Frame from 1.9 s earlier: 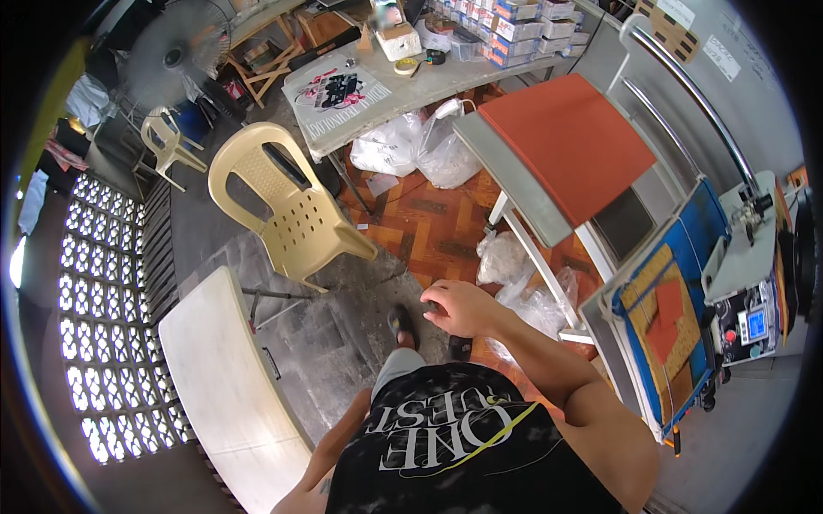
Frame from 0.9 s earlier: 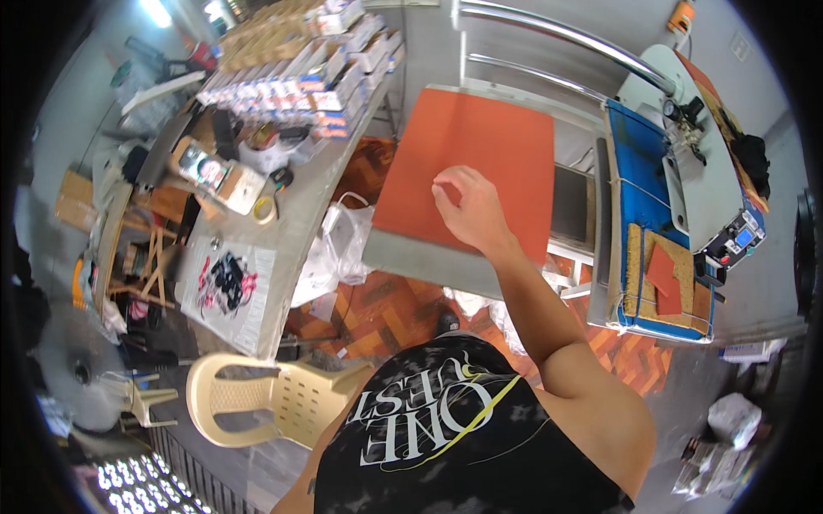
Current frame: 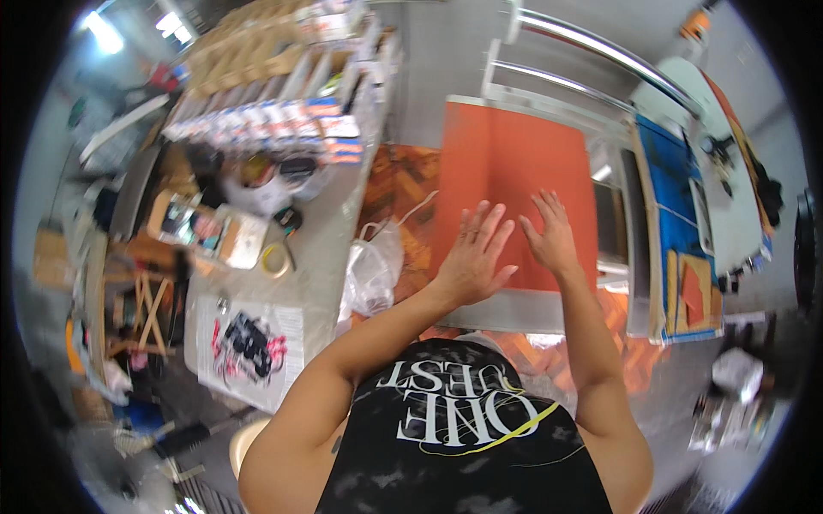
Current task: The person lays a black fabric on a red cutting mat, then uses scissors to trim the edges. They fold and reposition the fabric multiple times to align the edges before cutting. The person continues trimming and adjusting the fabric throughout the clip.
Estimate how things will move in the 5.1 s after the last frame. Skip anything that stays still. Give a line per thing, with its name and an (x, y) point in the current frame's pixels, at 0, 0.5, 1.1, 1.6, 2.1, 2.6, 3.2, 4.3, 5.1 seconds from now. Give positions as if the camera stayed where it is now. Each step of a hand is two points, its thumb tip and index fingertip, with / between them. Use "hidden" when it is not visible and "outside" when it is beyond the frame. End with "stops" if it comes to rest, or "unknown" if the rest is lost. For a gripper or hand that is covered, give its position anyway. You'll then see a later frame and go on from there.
black fabric piece: (769, 199) (769, 199) (769, 199) hidden (700, 246) (700, 267) (696, 244) (649, 107) (569, 88)
left hand: (511, 267)/(508, 222) (491, 279)/(494, 237) (484, 270)/(481, 234) (484, 266)/(481, 235) (669, 230)/(668, 208) (633, 133)/(631, 131) (698, 170)/(690, 151) outside outside
right hand: (521, 220)/(534, 194) (511, 239)/(534, 213) (628, 179)/(633, 175) unknown

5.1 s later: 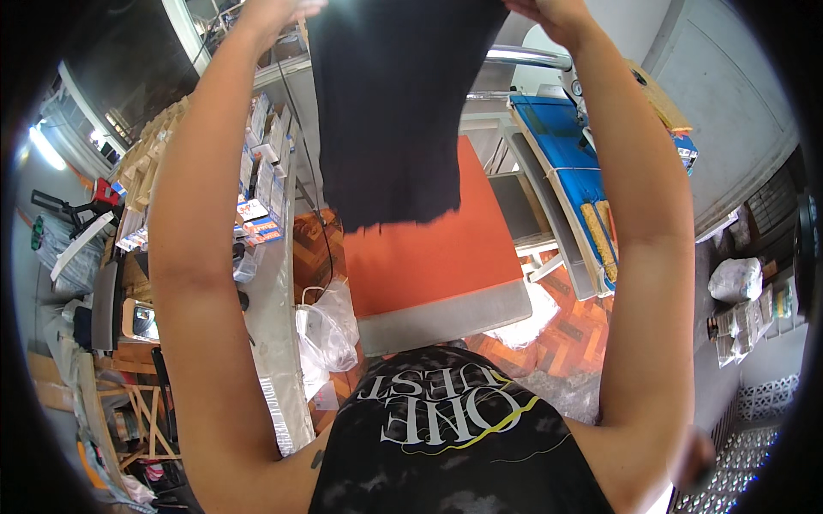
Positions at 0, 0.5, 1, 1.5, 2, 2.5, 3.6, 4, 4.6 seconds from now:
black fabric piece: (392, 109) (418, 188) (412, 235) (410, 235) (405, 243) (407, 245) (406, 223) (378, 180) (398, 210)
black-handled scissors: (633, 74) (633, 74) (633, 74) (633, 74) (637, 73) (587, 49) (474, 124) (508, 83) (534, 252)
left hand: outside (371, 251)/(376, 241) (367, 319)/(352, 306) (349, 329)/(340, 326) (350, 347)/(340, 346) (347, 342)/(347, 343) (442, 329)/(437, 325) (260, 169)/(258, 163) (285, 262)/(288, 250)
right hand: outside (527, 260)/(521, 242) (497, 326)/(488, 315) (549, 214)/(542, 201) (632, 61)/(638, 63) (574, 59)/(571, 44) (463, 138)/(470, 129) (490, 97)/(504, 88) (512, 250)/(528, 249)

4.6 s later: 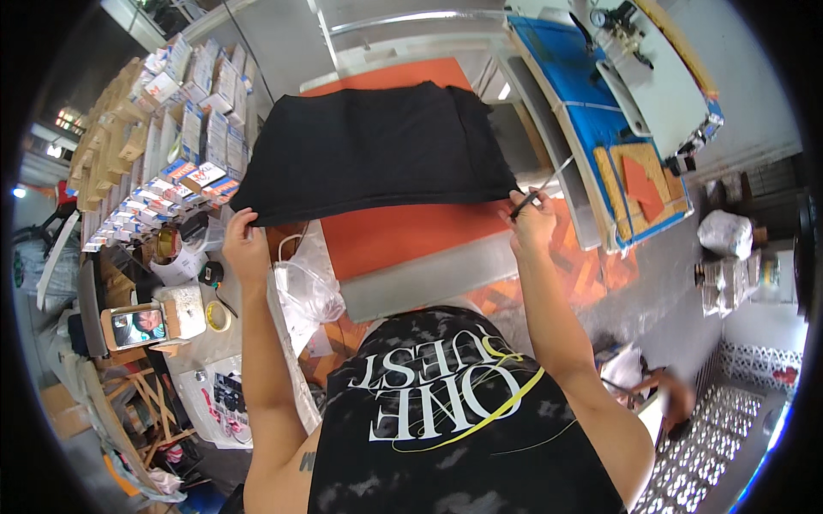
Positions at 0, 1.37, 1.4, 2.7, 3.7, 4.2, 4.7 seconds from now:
black fabric piece: (375, 152) (408, 174) (407, 174) (413, 168) stops
black-handled scissors: (535, 194) (472, 260) (472, 260) (473, 257) stops
left hand: (251, 227)/(252, 213) (458, 231)/(463, 224) (458, 232)/(463, 225) (462, 228)/(466, 222) stops
right hand: (512, 192)/(528, 190) (464, 267)/(463, 270) (464, 267)/(463, 269) (465, 262)/(463, 267) stops

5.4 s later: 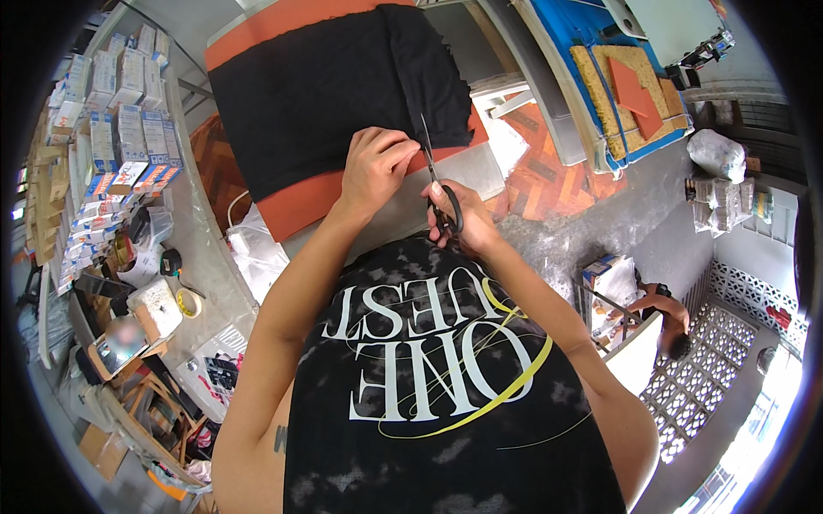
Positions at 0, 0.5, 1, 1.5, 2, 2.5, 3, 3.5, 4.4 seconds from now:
black-handled scissors: (433, 177) (432, 179) (432, 175) (430, 176) (429, 172) (431, 177) (431, 169) (436, 159) (494, 211)
left hand: (411, 152)/(414, 147) (409, 153)/(412, 146) (411, 153)/(412, 147) (408, 151)/(410, 140) (406, 152)/(409, 142) (408, 151)/(410, 140) (406, 150)/(411, 137) (405, 150)/(410, 138) (434, 162)/(424, 128)
right hand: (427, 183)/(422, 200) (422, 185)/(423, 201) (420, 180)/(422, 197) (417, 183)/(419, 195) (410, 196)/(434, 186) (415, 191)/(428, 195) (417, 179)/(422, 188) (427, 164)/(423, 181) (483, 229)/(484, 224)

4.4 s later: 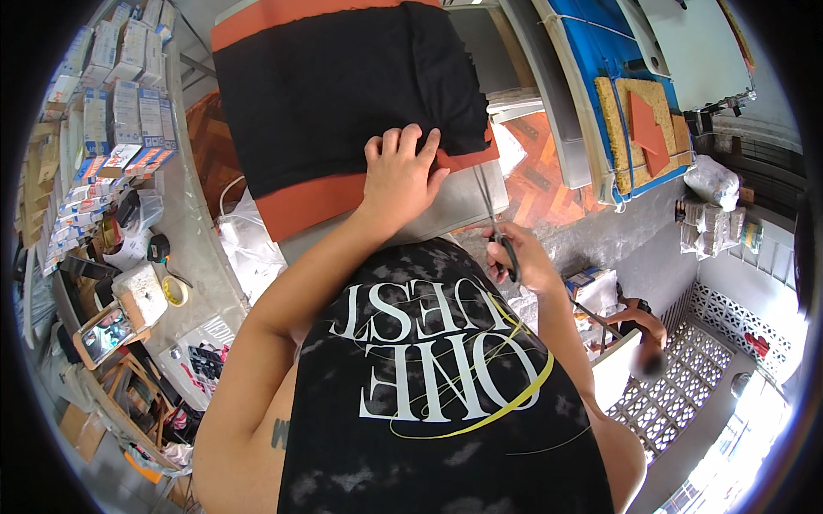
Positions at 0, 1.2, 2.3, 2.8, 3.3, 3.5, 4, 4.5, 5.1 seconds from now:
black-handled scissors: (495, 227) (417, 8) (486, 215) (442, 212) (444, 192) (436, 196) (439, 187) stops
left hand: (441, 172)/(435, 136) (246, 69)/(235, 63) (339, 175)/(340, 161) (406, 148)/(404, 144) (409, 155)/(407, 150) (412, 154)/(415, 147) (417, 153)/(421, 146) stops
right hand: (484, 244)/(483, 238) (438, 26)/(429, 5) (468, 232)/(472, 214) (449, 225)/(426, 230) (440, 201)/(422, 205) (429, 208)/(417, 211) (429, 196)/(420, 203) stops

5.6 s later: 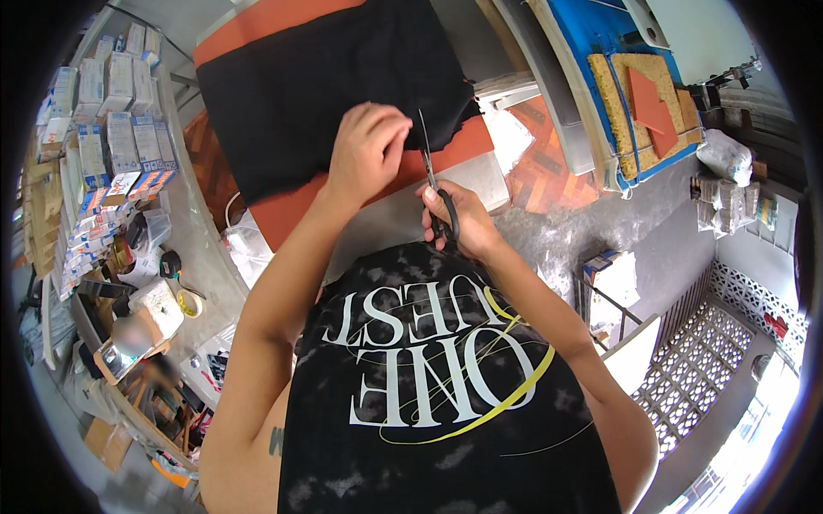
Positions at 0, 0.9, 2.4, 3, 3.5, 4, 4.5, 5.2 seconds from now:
black fabric piece: (334, 90) (354, 88) (335, 95) stops
black-handled scissors: (432, 181) (429, 183) (433, 176) (430, 172) (429, 164) (429, 162) stops
left hand: (403, 130)/(405, 125) (398, 3)/outside (411, 157)/(417, 147) (410, 157)/(416, 148) (410, 158)/(416, 149) (414, 158)/(415, 149) (400, 143)/(379, 101) (413, 171)/(405, 132)
right hand: (422, 189)/(417, 198) (419, 201)/(421, 199) (420, 188)/(430, 201) (416, 179)/(425, 192) (418, 169)/(424, 186) (416, 166)/(425, 180) (418, 154)/(424, 176) (417, 162)/(428, 182)

